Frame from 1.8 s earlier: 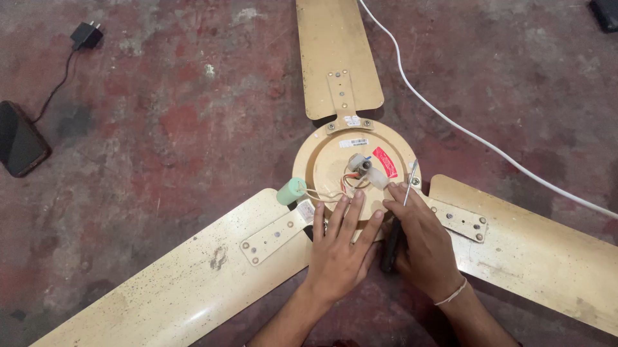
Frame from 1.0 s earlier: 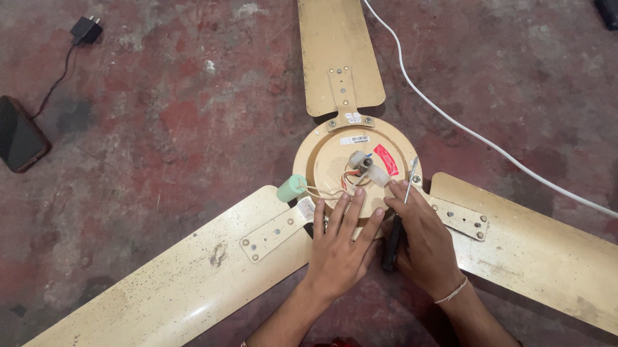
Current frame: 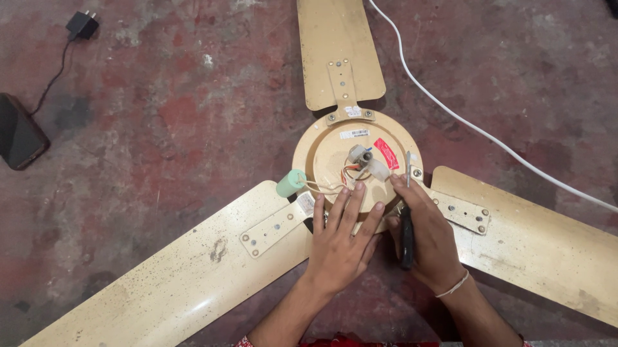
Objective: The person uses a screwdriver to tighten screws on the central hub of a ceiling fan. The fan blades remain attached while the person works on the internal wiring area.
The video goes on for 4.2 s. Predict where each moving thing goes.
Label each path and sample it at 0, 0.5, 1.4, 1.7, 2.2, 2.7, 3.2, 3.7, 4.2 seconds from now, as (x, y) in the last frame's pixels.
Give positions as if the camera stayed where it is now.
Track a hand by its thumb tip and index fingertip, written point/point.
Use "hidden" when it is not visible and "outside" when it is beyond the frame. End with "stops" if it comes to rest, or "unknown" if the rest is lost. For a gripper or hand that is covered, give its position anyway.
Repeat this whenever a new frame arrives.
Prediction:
black-handled screwdriver: (407, 212) (454, 216) (466, 211) (452, 202) (423, 196) (450, 197) (452, 187) (451, 190) (460, 188)
left hand: (377, 237)/(383, 202) (378, 234)/(383, 198) (394, 227)/(390, 200) (392, 226)/(387, 199) (417, 215)/(409, 175) (481, 219)/(469, 168) (455, 196)/(458, 175) (465, 204)/(470, 172) (460, 203)/(482, 169)
right hand: (387, 215)/(396, 183) (437, 214)/(448, 195) (442, 210)/(463, 180) (433, 201)/(447, 187) (412, 205)/(428, 195) (414, 213)/(441, 187) (427, 203)/(440, 188) (410, 214)/(436, 195) (411, 214)/(425, 204)

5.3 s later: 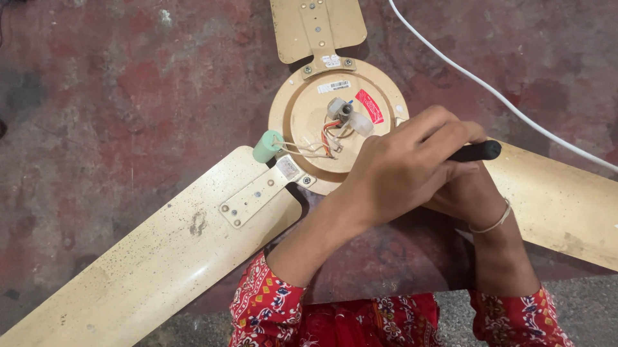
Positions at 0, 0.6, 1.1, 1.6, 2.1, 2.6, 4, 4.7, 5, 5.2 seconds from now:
black-handled screwdriver: (454, 154) (450, 151) (452, 153) (458, 157) (457, 149) (473, 169) (460, 165) (435, 140) (447, 145) (449, 147)
left hand: (476, 167)/(476, 139) (459, 162)/(473, 128) (450, 161)/(486, 138) (466, 168)/(514, 145) (461, 161)/(496, 137) (474, 167)/(516, 156) (450, 168)/(485, 154) (465, 151)/(457, 121) (466, 157)/(469, 126) (456, 156)/(471, 128)
right hand: (400, 178)/(409, 148) (400, 173)/(416, 139) (415, 176)/(416, 153) (402, 172)/(415, 143) (407, 167)/(416, 158) (407, 165)/(415, 138) (395, 172)/(414, 141) (403, 161)/(412, 151) (401, 163)/(422, 134) (400, 169)/(418, 143)

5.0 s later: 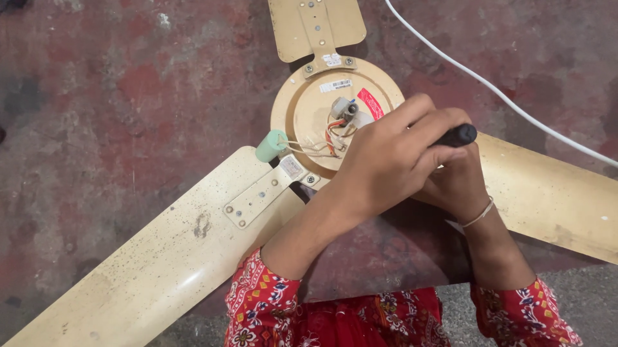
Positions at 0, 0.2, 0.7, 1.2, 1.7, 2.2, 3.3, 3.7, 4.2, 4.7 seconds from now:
black-handled screwdriver: (440, 141) (443, 144) (453, 131) (440, 129) (468, 148) (427, 135) (467, 148) (463, 150) (456, 147) (459, 147)
left hand: (458, 152)/(461, 121) (449, 151)/(462, 123) (458, 140)/(476, 104) (459, 142)/(455, 110) (459, 157)/(482, 128) (452, 147)/(434, 115) (468, 160)/(499, 131) (472, 170)/(499, 132) (457, 151)/(493, 132) (447, 150)/(505, 125)
right hand: (396, 160)/(417, 131) (396, 166)/(413, 140) (401, 163)/(413, 155) (401, 159)/(409, 152) (403, 172)/(414, 144) (405, 159)/(414, 143) (408, 164)/(423, 143) (411, 157)/(423, 137) (402, 165)/(418, 140) (404, 165)/(418, 148)

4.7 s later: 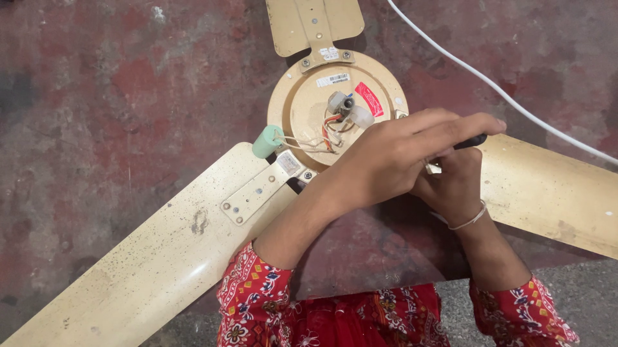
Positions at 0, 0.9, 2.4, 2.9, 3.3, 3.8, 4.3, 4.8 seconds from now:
black-handled screwdriver: (456, 145) (456, 142) (476, 144) (466, 150) (453, 141) (450, 142) (434, 134) (439, 136)
left hand: (443, 148)/(501, 123) (439, 142)/(502, 116) (466, 150)/(510, 133) (458, 153)/(506, 137) (450, 139)/(506, 117) (445, 148)/(495, 123) (447, 152)/(466, 114) (442, 153)/(467, 122)
right hand: (402, 163)/(415, 146) (406, 160)/(415, 149) (394, 159)/(409, 137) (394, 156)/(413, 132) (407, 153)/(416, 142) (422, 148)/(431, 133) (421, 142)/(429, 124) (419, 143)/(432, 123)

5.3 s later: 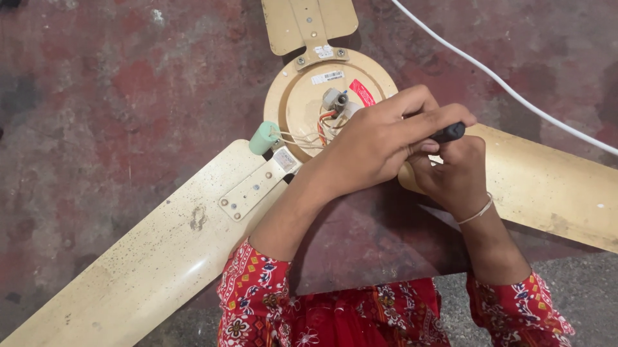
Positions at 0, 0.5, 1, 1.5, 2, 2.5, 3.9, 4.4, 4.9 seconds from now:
black-handled screwdriver: (437, 136) (443, 143) (447, 149) (453, 153) (450, 148) (447, 146) (416, 133) (416, 123) (421, 120)
left hand: (434, 147)/(464, 122) (435, 149)/(476, 129) (452, 162)/(483, 134) (441, 160)/(491, 147) (443, 150)/(499, 132) (457, 166)/(476, 127) (414, 145)/(417, 120) (417, 142)/(420, 113) (412, 136)/(418, 103)
right hand: (417, 145)/(419, 137) (414, 152)/(419, 140) (411, 154)/(411, 131) (414, 162)/(419, 138) (413, 158)/(418, 152) (403, 158)/(418, 133) (417, 141)/(431, 110) (407, 138)/(430, 96) (410, 142)/(426, 106)

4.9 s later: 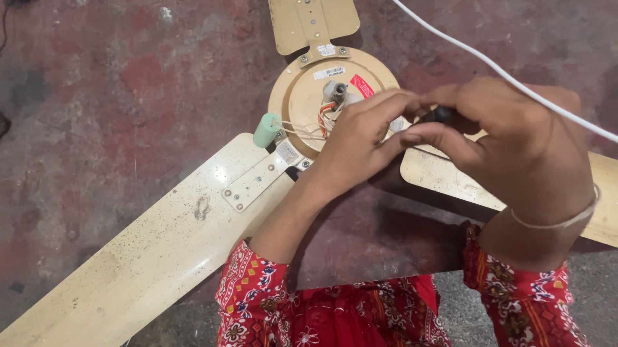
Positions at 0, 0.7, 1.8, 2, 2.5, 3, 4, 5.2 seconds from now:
black-handled screwdriver: (425, 118) (415, 129) (445, 138) (448, 136) (455, 155) (467, 133) (453, 138) (435, 142)
left hand: (415, 133)/(422, 100) (428, 148)/(440, 104) (445, 146)/(480, 117) (440, 143)/(483, 120) (452, 163)/(504, 139) (449, 155)/(487, 119) (440, 144)/(487, 119) (427, 147)/(474, 140)
right hand: (413, 140)/(429, 103) (411, 146)/(413, 139) (414, 152)/(414, 130) (417, 154)/(416, 134) (411, 163)/(417, 152) (393, 159)/(397, 137) (404, 154)/(406, 144) (410, 151)/(411, 134)

